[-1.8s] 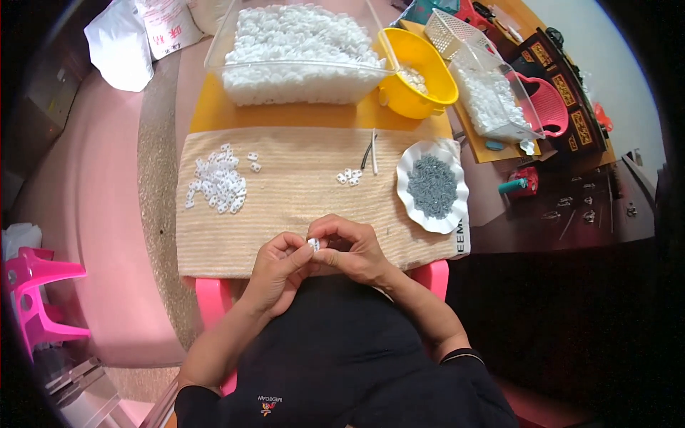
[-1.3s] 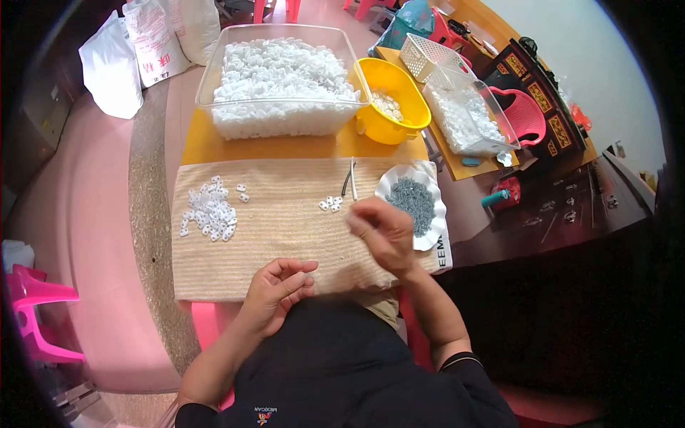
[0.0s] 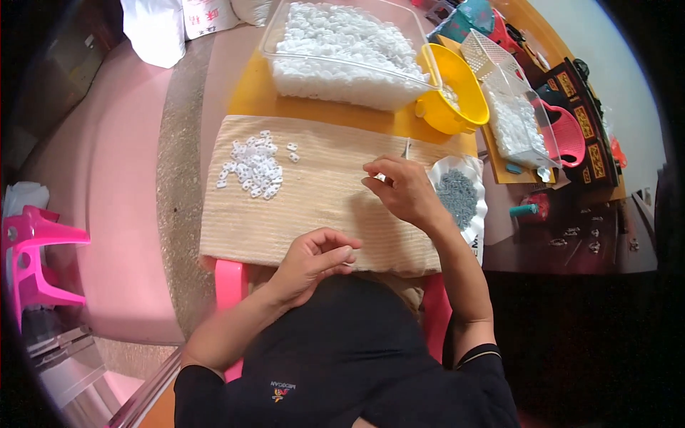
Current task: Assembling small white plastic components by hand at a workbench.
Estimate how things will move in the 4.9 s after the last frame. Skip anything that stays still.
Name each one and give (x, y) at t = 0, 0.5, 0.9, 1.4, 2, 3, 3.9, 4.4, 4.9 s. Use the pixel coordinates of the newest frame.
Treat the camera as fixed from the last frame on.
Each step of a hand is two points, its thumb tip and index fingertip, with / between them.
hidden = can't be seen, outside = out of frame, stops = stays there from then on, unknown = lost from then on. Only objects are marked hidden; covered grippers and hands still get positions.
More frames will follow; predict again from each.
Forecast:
flat white plastic plate with holes: (293, 157) (293, 159) (325, 189) (339, 239) (341, 248) (350, 255) (382, 264) (384, 264) hidden
left hand: (346, 251)/(351, 244) (346, 250)/(349, 243) (326, 230)/(333, 226) (328, 236)/(335, 242) (331, 236)/(332, 241) (342, 247)/(341, 243) (376, 250)/(381, 256) (379, 254)/(383, 258) (381, 257)/(380, 252)
right hand: (370, 181)/(371, 171) (301, 163)/(304, 160) (318, 193)/(320, 188) (343, 246)/(347, 238) (434, 225)/(438, 219) (450, 211)/(452, 209) (394, 256)/(400, 249) (391, 261)/(394, 254) (391, 253)/(387, 253)

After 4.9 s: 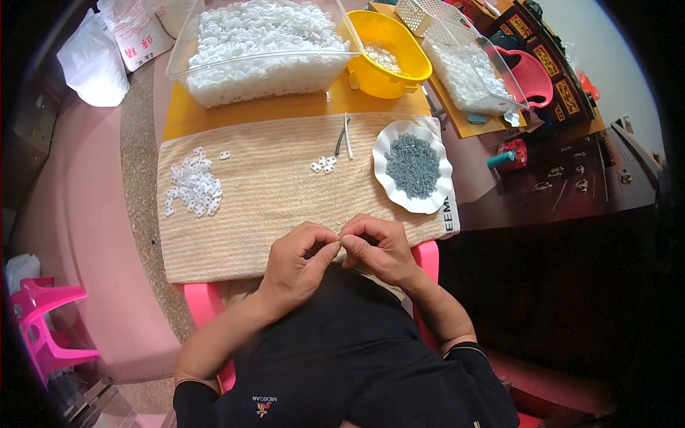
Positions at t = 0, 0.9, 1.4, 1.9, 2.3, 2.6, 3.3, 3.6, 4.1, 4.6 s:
left hand: (336, 247)/(334, 242) (348, 228)/(345, 225) (338, 208)/(338, 205) (323, 226)/(329, 218) (336, 240)/(337, 231) stops
right hand: (345, 241)/(342, 241) (378, 221)/(374, 223) (389, 221)/(385, 221) (384, 220)/(380, 220) (358, 231)/(355, 230) (354, 234)/(351, 234) (350, 236)/(349, 236) stops

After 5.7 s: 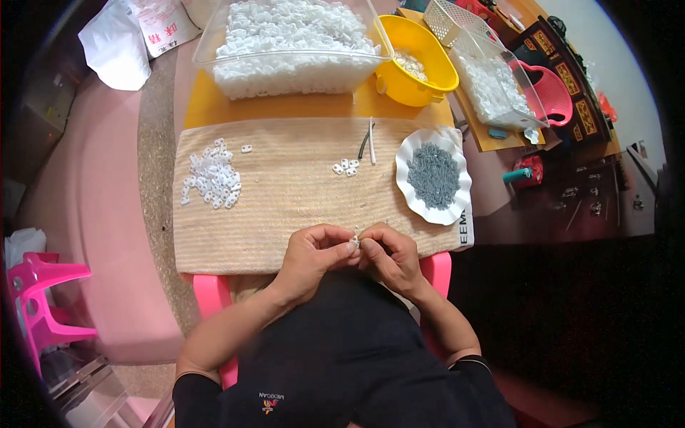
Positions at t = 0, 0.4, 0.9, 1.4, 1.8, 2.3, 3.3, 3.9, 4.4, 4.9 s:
flat white plastic plate with holes: (354, 241) (349, 234) (339, 229) stops
handful of white plastic housings: hidden hidden hidden hidden (304, 31) (299, 66) (293, 155) stops
left hand: (351, 245)/(352, 237) (344, 241)/(345, 232) (336, 234)/(336, 227) stops
right hand: (366, 241)/(361, 242) (375, 217)/(374, 219) (351, 33)/(353, 28) (294, 47)/(301, 39) (302, 29)/(315, 29) (301, 15)/(308, 13) (311, 151)/(301, 142) (328, 159)/(327, 150) (328, 172)/(330, 159) (326, 172)/(327, 162)

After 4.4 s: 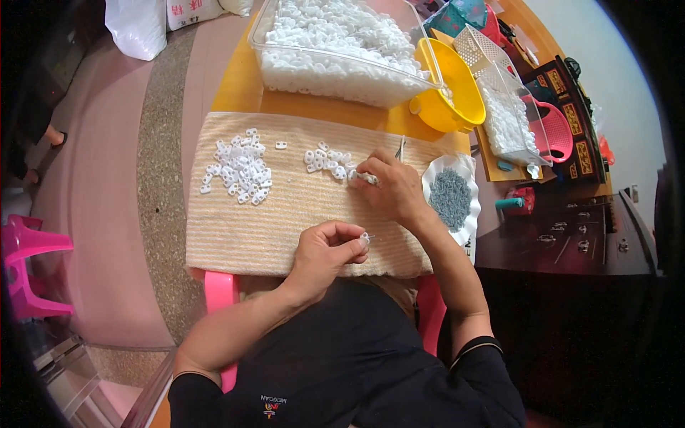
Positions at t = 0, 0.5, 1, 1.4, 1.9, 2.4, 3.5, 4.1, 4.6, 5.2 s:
white plastic housing with holes: (352, 174) (352, 177) (360, 188) (364, 205) (364, 210) (371, 210) (375, 230) (371, 235) stops
left hand: (364, 242)/(363, 235) (364, 242)/(363, 234) (362, 242)/(362, 234) (360, 240)/(360, 220) (361, 242)/(360, 219) (362, 241)/(361, 224) (360, 238)/(359, 229) (362, 239)/(363, 232) stops
right hand: (358, 182)/(361, 170) (356, 182)/(357, 172) (363, 194)/(364, 184) (370, 213)/(365, 199) (368, 221)/(363, 205) (374, 219)/(368, 205) (378, 239)/(373, 221) (376, 243)/(370, 227) stops

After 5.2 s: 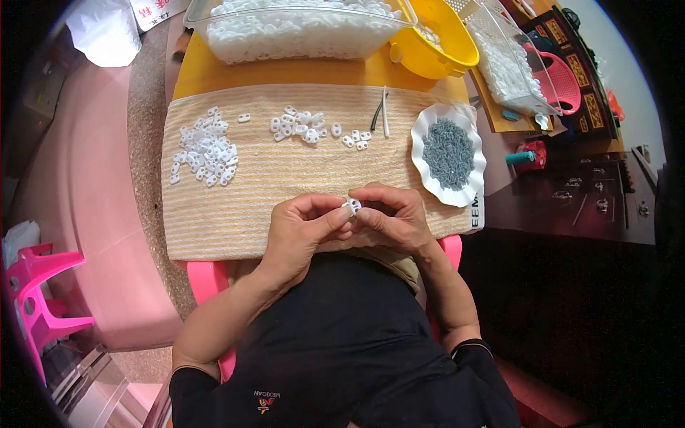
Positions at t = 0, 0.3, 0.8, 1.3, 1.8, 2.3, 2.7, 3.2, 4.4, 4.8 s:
flat white plastic plate with holes: (347, 207) (347, 208) (349, 211) (347, 212) (347, 215) (349, 218) (349, 221) hidden hidden hidden
white plastic housing with holes: (354, 205) (355, 207) (355, 210) (354, 212) (353, 215) (355, 218) (354, 221) (355, 213) hidden hidden
left hand: (344, 210)/(346, 203) (344, 211)/(347, 206) (346, 213)/(348, 208) (342, 214)/(345, 211) (342, 218)/(345, 213) (345, 220)/(343, 217) (345, 222)/(343, 222) (346, 217)/(344, 219) (340, 208)/(341, 206) (334, 202)/(336, 202)
right hand: (362, 213)/(352, 197) (362, 215)/(352, 199) (363, 216)/(352, 198) (361, 218)/(350, 199) (359, 222)/(349, 203) (361, 224)/(350, 204) (359, 231)/(348, 209) (357, 224)/(353, 213) (381, 138)/(379, 128) (378, 155)/(376, 147)

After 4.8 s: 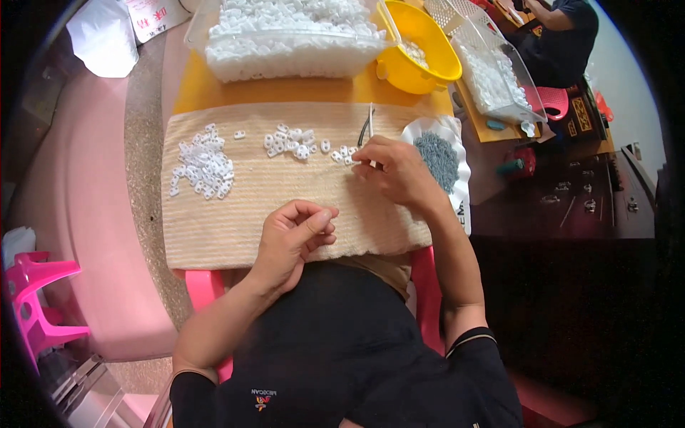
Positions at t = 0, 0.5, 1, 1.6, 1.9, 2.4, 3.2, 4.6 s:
right hand: (364, 168)/(362, 160) (372, 206)/(368, 197) (366, 198)/(370, 196) (372, 205)/(367, 196) (374, 207)/(371, 199) (373, 211)/(374, 204) (379, 197)/(381, 196) (363, 219)/(364, 208)

